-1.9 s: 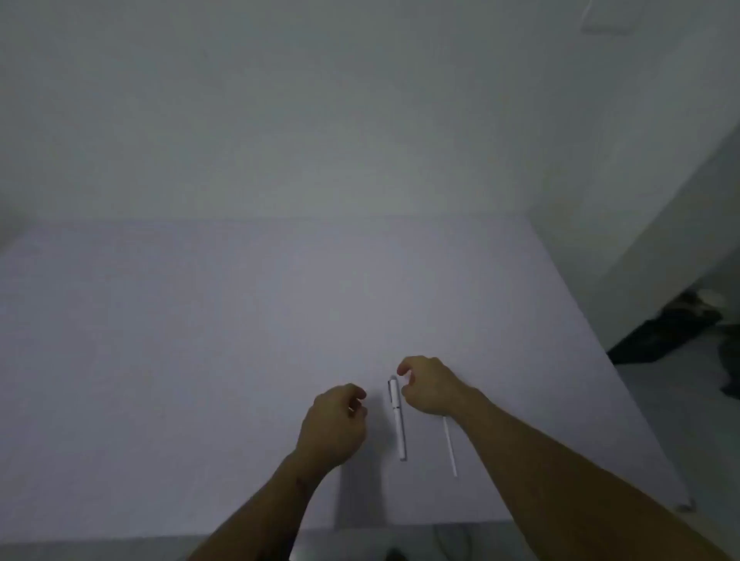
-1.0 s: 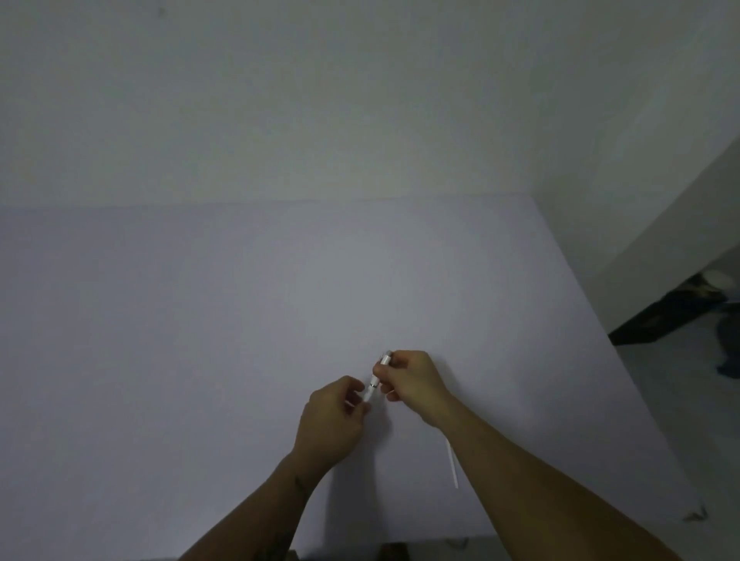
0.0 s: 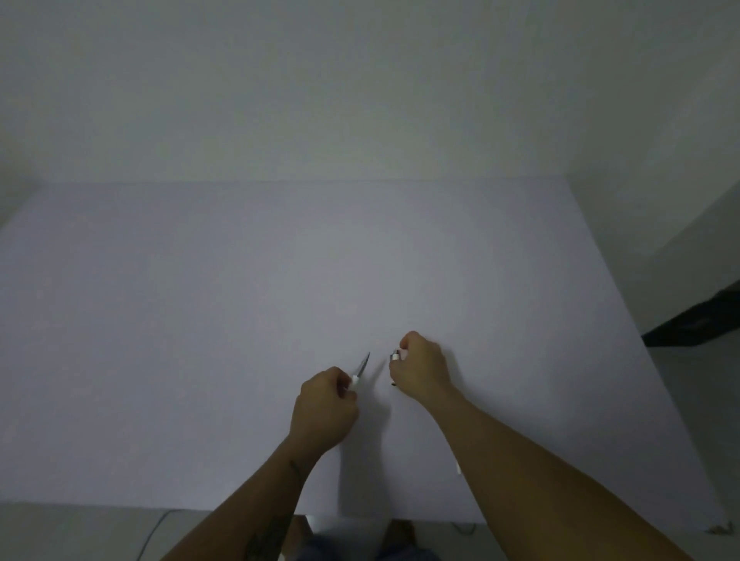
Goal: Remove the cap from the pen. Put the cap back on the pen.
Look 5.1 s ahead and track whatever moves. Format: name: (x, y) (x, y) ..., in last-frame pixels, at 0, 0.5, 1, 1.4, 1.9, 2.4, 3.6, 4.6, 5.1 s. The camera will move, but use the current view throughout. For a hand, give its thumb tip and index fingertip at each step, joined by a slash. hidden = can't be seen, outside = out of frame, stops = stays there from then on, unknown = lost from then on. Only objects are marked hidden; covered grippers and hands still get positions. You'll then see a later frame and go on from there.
white pen barrel: (353, 384) (376, 369) (408, 367) (416, 368) (414, 364) (409, 367) (413, 362) (409, 364) (407, 365)
metal pen tip section: (363, 365) (386, 356) (422, 351) (429, 356) (427, 353) stops
left hand: (350, 390)/(350, 386) (375, 373)/(376, 371) (398, 369)/(406, 367) (401, 370)/(411, 367) (401, 364)/(412, 362) (399, 365)/(406, 367) stops
right hand: (396, 356)/(400, 352) (388, 343)/(391, 352) (421, 347)/(417, 350) (433, 348)/(427, 347) (427, 345)/(420, 343) (429, 343)/(420, 343) (424, 347)/(416, 341) stops

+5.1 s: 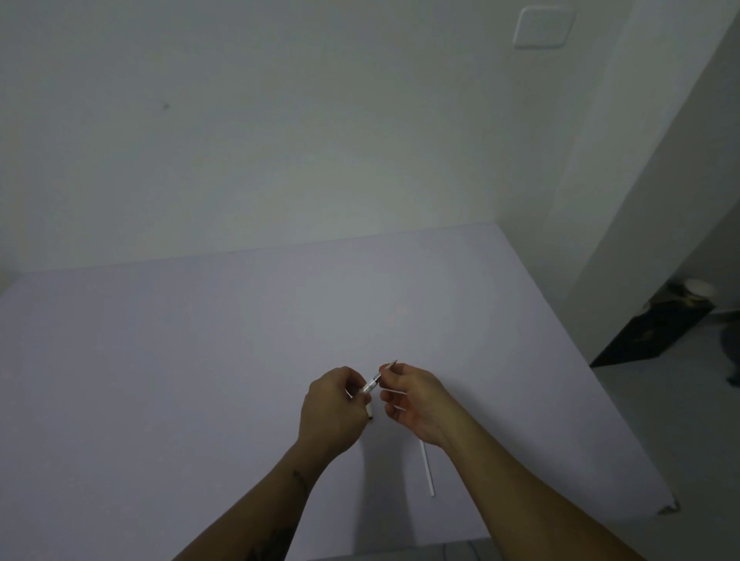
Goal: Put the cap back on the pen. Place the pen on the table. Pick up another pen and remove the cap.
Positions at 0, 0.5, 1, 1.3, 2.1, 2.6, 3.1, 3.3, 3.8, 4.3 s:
white pen barrel: (365, 390) (364, 391) (357, 395) (355, 398) (333, 420) (347, 418) (359, 422) (355, 429) (357, 436) (362, 435)
metal pen tip section: (380, 376) (377, 377) (372, 382) (374, 379) (382, 414) (374, 419) (366, 425) stops
black and yellow ink refill: hidden hidden hidden hidden (344, 397) (359, 400) (407, 411) (397, 432) (396, 445) (396, 445)
white ink refill: (427, 465) (427, 465) (427, 465) (427, 465) (427, 465) (427, 465) (427, 465) (427, 465) (427, 465) (416, 425)
left hand: (365, 393)/(365, 391) (361, 394)/(360, 391) (354, 399)/(354, 397) (353, 401)/(352, 401) (331, 425)/(330, 423) (349, 421)/(345, 421) (355, 424)/(354, 425) (352, 433)/(351, 433) (347, 440)/(352, 443) (355, 440)/(358, 440)
right hand: (381, 376)/(374, 374) (380, 379)/(369, 370) (368, 382)/(361, 383) (380, 381)/(366, 374) (384, 425)/(387, 416) (359, 404)/(354, 406) (399, 412)/(405, 401) (395, 432)/(398, 416) (416, 429)/(425, 429) (424, 441)/(428, 439)

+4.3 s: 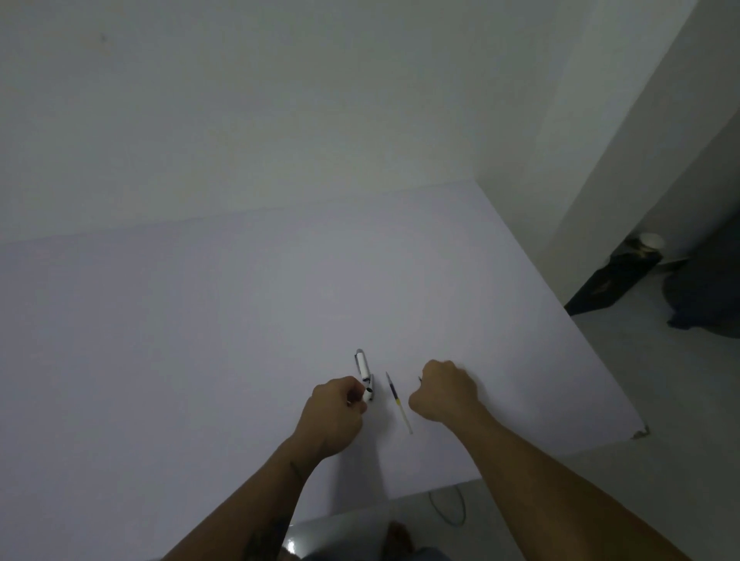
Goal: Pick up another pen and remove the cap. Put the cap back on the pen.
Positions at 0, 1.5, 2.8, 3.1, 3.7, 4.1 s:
white pen barrel: (365, 396) (343, 384) (256, 411) (234, 411) (221, 406) (221, 401)
metal pen tip section: (372, 383) (372, 383) (279, 380) (256, 390) (232, 397) (232, 395)
white ink refill: (421, 381) (349, 360) (254, 404) (226, 414) hidden hidden
left hand: (360, 401)/(362, 400) (345, 387)/(343, 385) (259, 412)/(259, 412) (242, 411)/(240, 411) (226, 406)/(222, 406) (227, 403)/(221, 404)
right hand: (426, 395)/(430, 394) (374, 366)/(365, 362) (293, 373)/(283, 374) (270, 385)/(260, 382) (243, 386)/(245, 373) (240, 376)/(254, 393)

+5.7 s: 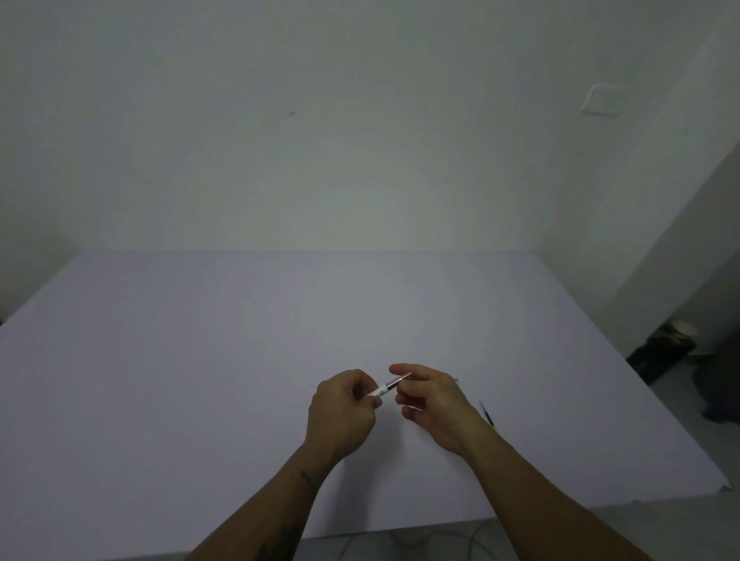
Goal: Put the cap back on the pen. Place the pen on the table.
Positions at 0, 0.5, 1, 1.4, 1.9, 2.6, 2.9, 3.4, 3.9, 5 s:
white pen barrel: (376, 393) (375, 390) (381, 386) (383, 386) (385, 387) (385, 388) (387, 389) (390, 394) (397, 394) (431, 374)
white pen cap: (456, 385) (456, 385) (456, 385) (456, 385) (456, 385) (456, 385) (456, 385) (456, 385) (456, 385) (465, 320)
metal pen tip section: (397, 382) (393, 378) (399, 375) (399, 374) (400, 375) (402, 374) (404, 377) (405, 384) (407, 378) (434, 359)
left hand: (376, 397)/(377, 394) (375, 394)/(378, 391) (380, 390)/(384, 387) (380, 390)/(384, 386) (383, 391)/(388, 388) (383, 392)/(386, 388) (385, 394)/(387, 391) (386, 398)/(390, 397) (395, 399)/(398, 401) (432, 375)/(430, 376)
right hand: (400, 384)/(388, 372) (399, 380)/(387, 367) (399, 373)/(388, 368) (397, 368)/(393, 375) (399, 370)/(395, 377) (401, 373)/(393, 371) (402, 372)/(396, 377) (404, 382)/(396, 383) (445, 395)/(443, 386) (457, 326)/(448, 320)

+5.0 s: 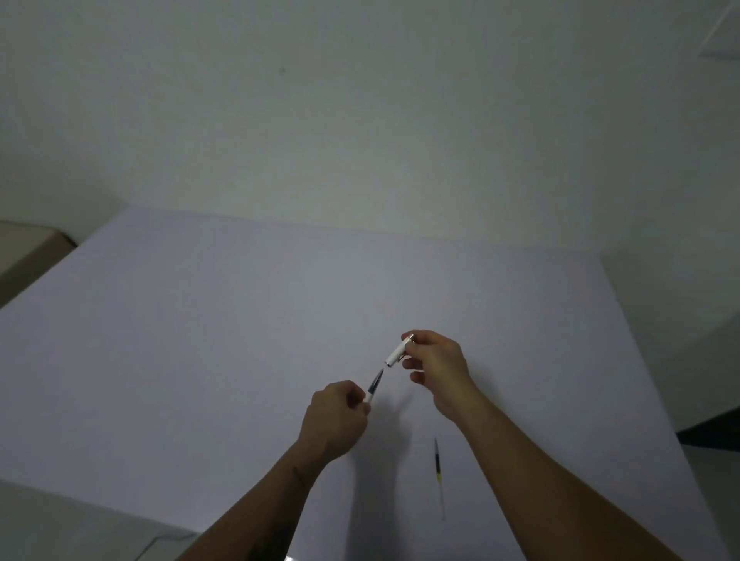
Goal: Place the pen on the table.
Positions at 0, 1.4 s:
white pen barrel: (367, 399) (393, 439)
white pen cap: (399, 350) (413, 396)
left hand: (366, 401)/(366, 400) (367, 433)/(361, 416)
right hand: (410, 349)/(399, 341) (409, 402)/(406, 389)

